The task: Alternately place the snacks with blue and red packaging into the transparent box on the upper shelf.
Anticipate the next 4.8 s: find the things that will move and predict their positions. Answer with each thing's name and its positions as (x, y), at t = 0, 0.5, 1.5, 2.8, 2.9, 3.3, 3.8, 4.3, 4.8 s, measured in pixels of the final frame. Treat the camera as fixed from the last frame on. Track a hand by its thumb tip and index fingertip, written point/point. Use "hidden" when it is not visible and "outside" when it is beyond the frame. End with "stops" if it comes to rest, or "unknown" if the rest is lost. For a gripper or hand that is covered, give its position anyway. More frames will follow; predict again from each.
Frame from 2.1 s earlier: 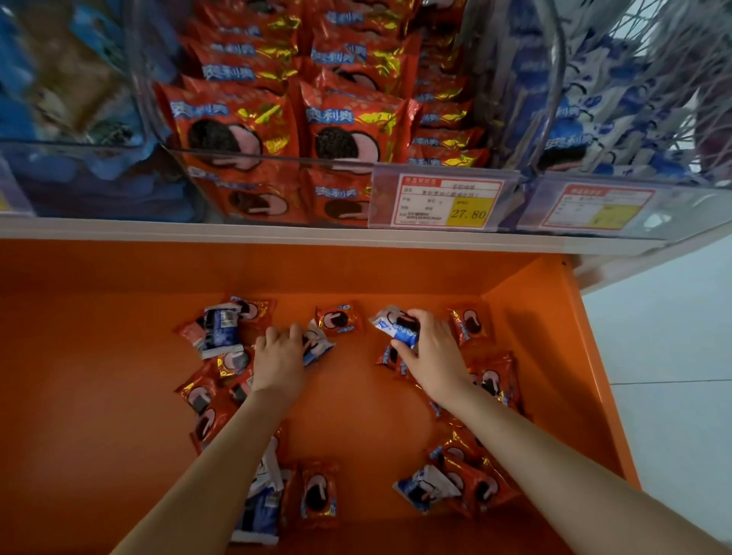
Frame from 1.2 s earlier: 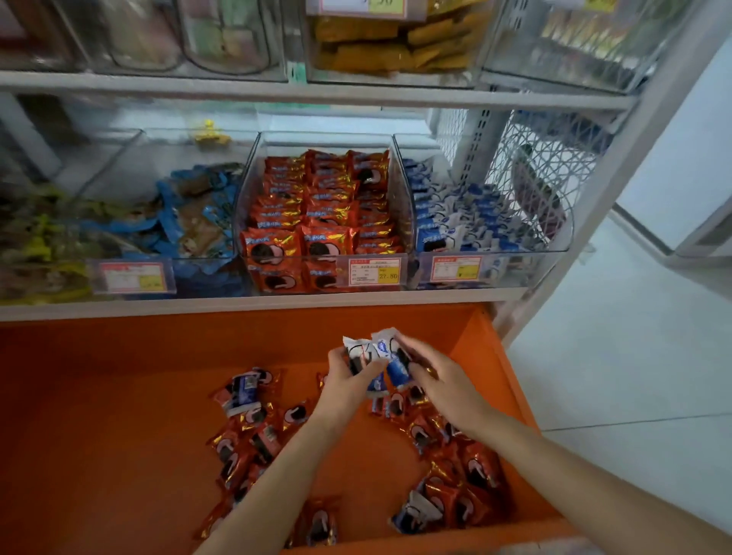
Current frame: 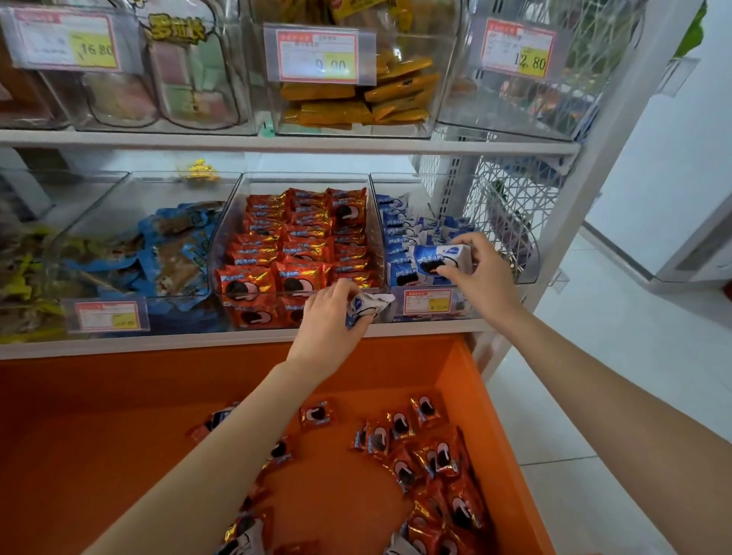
blue and white cookie packet: (441, 259) (411, 275) hidden (412, 280) stops
blue and white cookie packet: (368, 306) (365, 304) (386, 263) (449, 210) (443, 207) (430, 203) stops
left hand: (370, 313)/(360, 291) (369, 310)/(356, 290) (390, 262)/(378, 250) (400, 237)/(400, 239) (398, 239)/(399, 239) (395, 236)/(397, 240) (393, 236)/(397, 241) (395, 236)/(394, 235) (392, 301)/(395, 271)
right hand: (435, 267)/(449, 246) (419, 279)/(417, 268) (399, 278)/(399, 260) (448, 211)/(454, 215) (442, 209)/(449, 210) (428, 204)/(436, 208) (431, 207)/(433, 199) (437, 232)/(433, 204) (445, 322)/(446, 289)

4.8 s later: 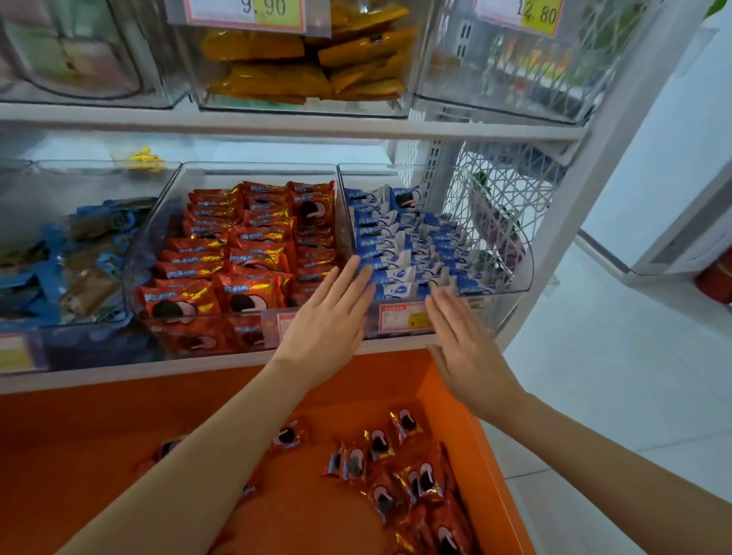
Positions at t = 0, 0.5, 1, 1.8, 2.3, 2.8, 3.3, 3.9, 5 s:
red cookie packet: (353, 461) (353, 461) (353, 461) (374, 451) (380, 448) (354, 413) (329, 246) (303, 214) (313, 214)
red cookie packet: (334, 461) (334, 461) (334, 461) (344, 443) (338, 453) (307, 419) (226, 268) (229, 220) (230, 222)
left hand: (364, 316)/(367, 280) (310, 471)/(319, 434) (298, 480)/(297, 439) (343, 452)/(330, 434) (342, 465)/(329, 448) (312, 425)/(302, 400) (222, 285)/(207, 259) (226, 230)/(210, 211) (229, 232)/(214, 220)
right hand: (427, 339)/(427, 299) (389, 436)/(374, 405) (359, 466)/(360, 420) (376, 455)/(391, 439) (377, 455)/(391, 424) (354, 421)/(364, 403) (327, 256)/(348, 239) (318, 222)/(314, 200) (319, 212)/(315, 195)

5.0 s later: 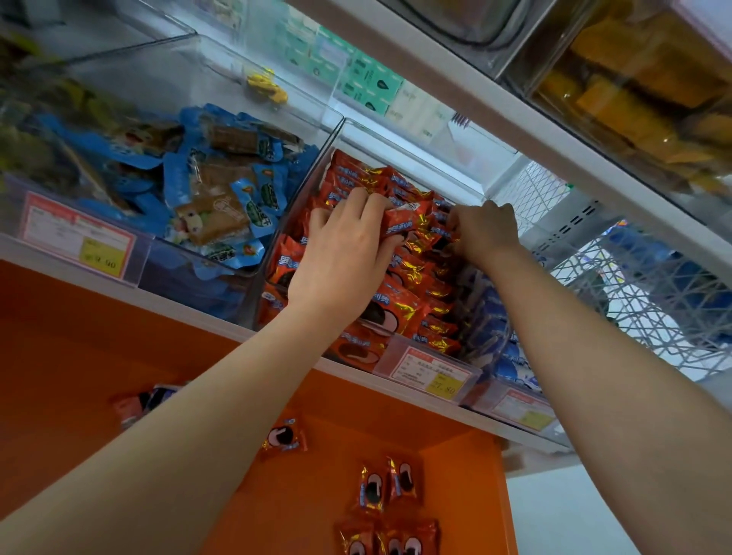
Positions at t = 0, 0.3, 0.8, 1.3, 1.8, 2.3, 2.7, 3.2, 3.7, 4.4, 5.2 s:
red cookie packet: (444, 238) hidden hidden hidden hidden hidden (461, 249) stops
red cookie packet: (403, 220) (412, 226) (453, 220) (455, 246) (449, 251) (444, 253) (450, 264) stops
red cookie packet: (357, 542) (357, 542) (357, 542) (357, 542) (357, 542) (357, 542) (357, 542) (357, 542) (357, 542) (336, 543) (344, 534)
red cookie packet: (216, 471) (216, 471) (216, 471) (216, 471) (216, 471) (216, 471) (216, 471) (216, 471) (220, 476) (227, 483) (294, 484)
left hand: (396, 230)/(381, 206) (407, 236)/(394, 200) (407, 240)/(399, 197) (404, 257)/(393, 231) (404, 254)/(392, 230) (406, 257)/(395, 230) (399, 257)/(393, 239) (349, 356)/(380, 298) (265, 479)/(272, 449) (207, 489)/(227, 454) (295, 494)/(282, 479)
right hand: (451, 238)/(453, 218) (445, 238)/(444, 200) (444, 231)/(459, 212) (446, 255)/(459, 231) (438, 263)/(456, 240) (453, 251)/(458, 230) (466, 327)/(463, 316) (443, 418)/(455, 368) outside/(370, 512) (338, 550)/(355, 496) (340, 539)/(356, 512)

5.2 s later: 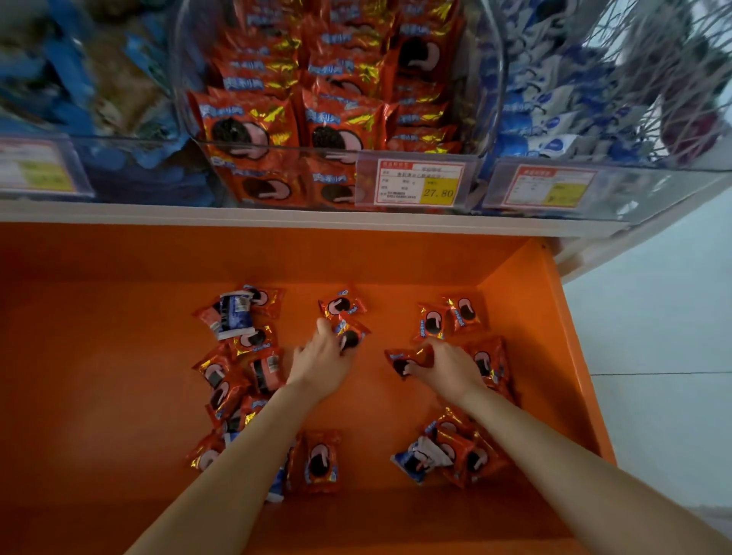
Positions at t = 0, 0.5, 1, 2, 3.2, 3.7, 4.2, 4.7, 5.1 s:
red cookie packet: (408, 360) (439, 352) (503, 322) (433, 34) (418, 53) (428, 24) (428, 24) hidden hidden
red cookie packet: (349, 334) (373, 338) (386, 322) (295, 123) (284, 103) (360, 114) (473, 71) (428, 49) (419, 63)
left hand: (351, 341)/(337, 333) (380, 350)/(361, 317) (408, 331)/(371, 292) (326, 131)/(274, 80) (302, 103)/(246, 53) (367, 134)/(330, 57) (390, 116)/(382, 47) (363, 158)/(359, 92) (361, 178)/(355, 116)
right hand: (404, 364)/(416, 344) (433, 357)/(443, 334) (492, 341)/(515, 321) (438, 34)/(460, 14) (445, 27)/outside (365, 107)/(355, 63) (457, 100)/(476, 37) (424, 63)/(442, 17) (425, 66)/(422, 22)

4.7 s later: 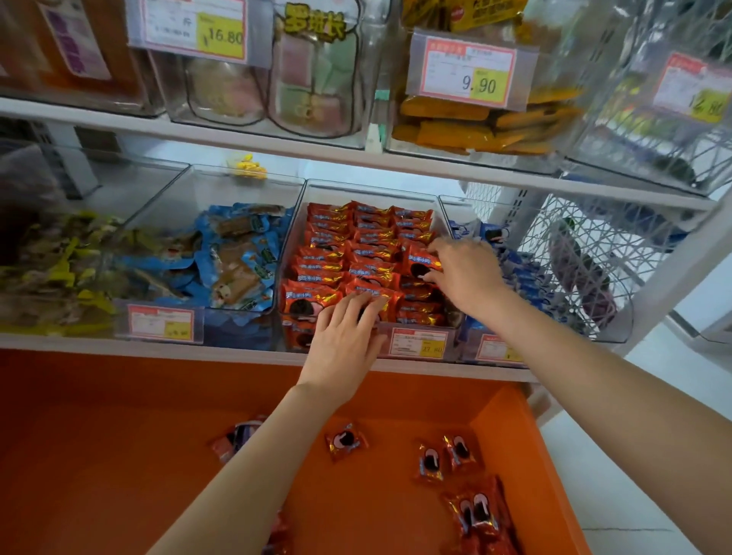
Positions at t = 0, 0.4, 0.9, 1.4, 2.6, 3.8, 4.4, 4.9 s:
red cookie packet: (430, 462) (430, 462) (430, 462) (430, 462) (430, 462) (436, 480) (488, 478) (459, 308)
red cookie packet: (345, 441) (345, 441) (345, 441) (345, 441) (345, 441) (353, 481) (405, 444) (378, 339)
left hand: (384, 326)/(383, 288) (381, 337)/(378, 299) (381, 337)/(379, 299) (368, 345)/(373, 307) (349, 450)/(350, 435) (361, 483)/(348, 461) (418, 440)/(406, 424) (377, 342)/(365, 327)
right hand: (420, 270)/(429, 247) (420, 268)/(417, 245) (423, 261)/(426, 242) (436, 378)/(424, 329) (426, 473)/(417, 437) (429, 481)/(448, 450) (474, 476)/(490, 481) (454, 315)/(466, 291)

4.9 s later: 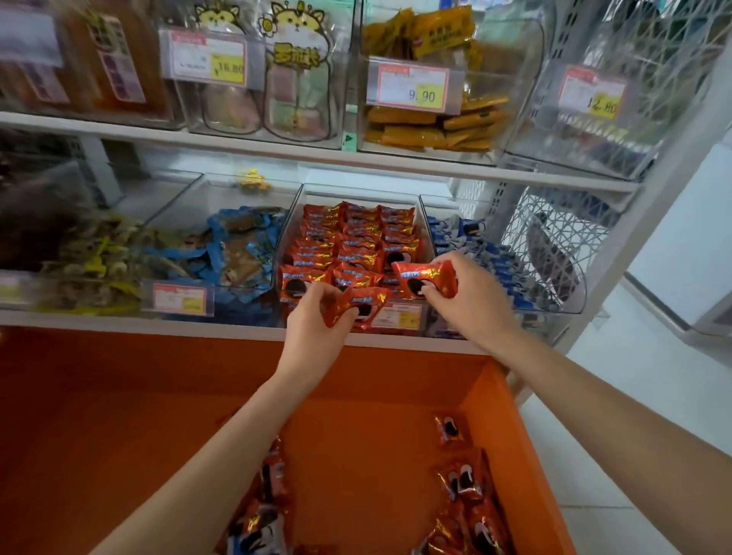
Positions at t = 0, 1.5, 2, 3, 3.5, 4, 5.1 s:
red cookie packet: (424, 278) (401, 268) (401, 270) (401, 262) hidden hidden hidden
red cookie packet: (357, 304) (344, 296) (344, 300) (377, 299) (407, 260) (405, 270) (403, 273)
left hand: (355, 304)/(344, 291) (343, 293)/(334, 282) (343, 295)/(335, 286) (380, 301)/(372, 289) (369, 305)/(366, 265) stops
right hand: (420, 283)/(431, 265) (404, 269)/(407, 250) (406, 264)/(408, 252) (380, 311)/(380, 289) (409, 264)/(409, 243) (403, 274)/(400, 253) (402, 274)/(402, 250)

